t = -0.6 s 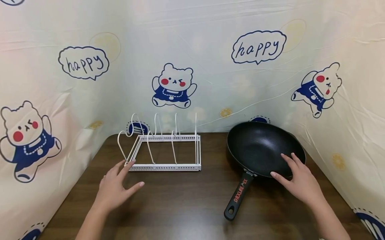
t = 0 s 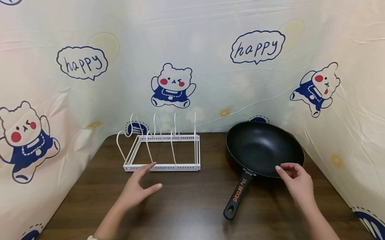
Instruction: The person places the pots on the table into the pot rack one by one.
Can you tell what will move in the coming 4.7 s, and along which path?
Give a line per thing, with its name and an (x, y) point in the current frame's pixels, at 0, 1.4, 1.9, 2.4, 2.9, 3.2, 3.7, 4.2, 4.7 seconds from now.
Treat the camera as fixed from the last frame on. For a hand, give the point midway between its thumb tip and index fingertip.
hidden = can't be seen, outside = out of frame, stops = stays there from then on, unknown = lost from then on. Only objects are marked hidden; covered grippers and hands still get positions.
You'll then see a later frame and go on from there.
black wok with handle: (264, 150) (264, 150) (264, 151) (265, 151) (263, 151) (262, 148) (258, 132) (246, 127) (240, 129)
left hand: (152, 174) (200, 189) (225, 196) (231, 203) (229, 205) (229, 207) (227, 208) (222, 207) (222, 213)
right hand: (273, 166) (238, 180) (237, 178) (238, 180) (237, 182) (235, 182) (231, 177) (223, 177) (220, 181)

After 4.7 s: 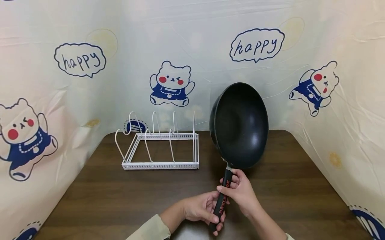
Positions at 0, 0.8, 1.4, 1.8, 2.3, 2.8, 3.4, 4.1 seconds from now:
black wok with handle: (239, 127) (237, 131) (251, 127) (246, 119) (236, 108) (213, 100) (175, 105) (182, 121)
left hand: (220, 211) (212, 215) (207, 210) (202, 203) (193, 193) (187, 189) (192, 193) (192, 203)
right hand: (218, 179) (214, 183) (212, 179) (205, 172) (195, 162) (183, 161) (181, 169) (182, 180)

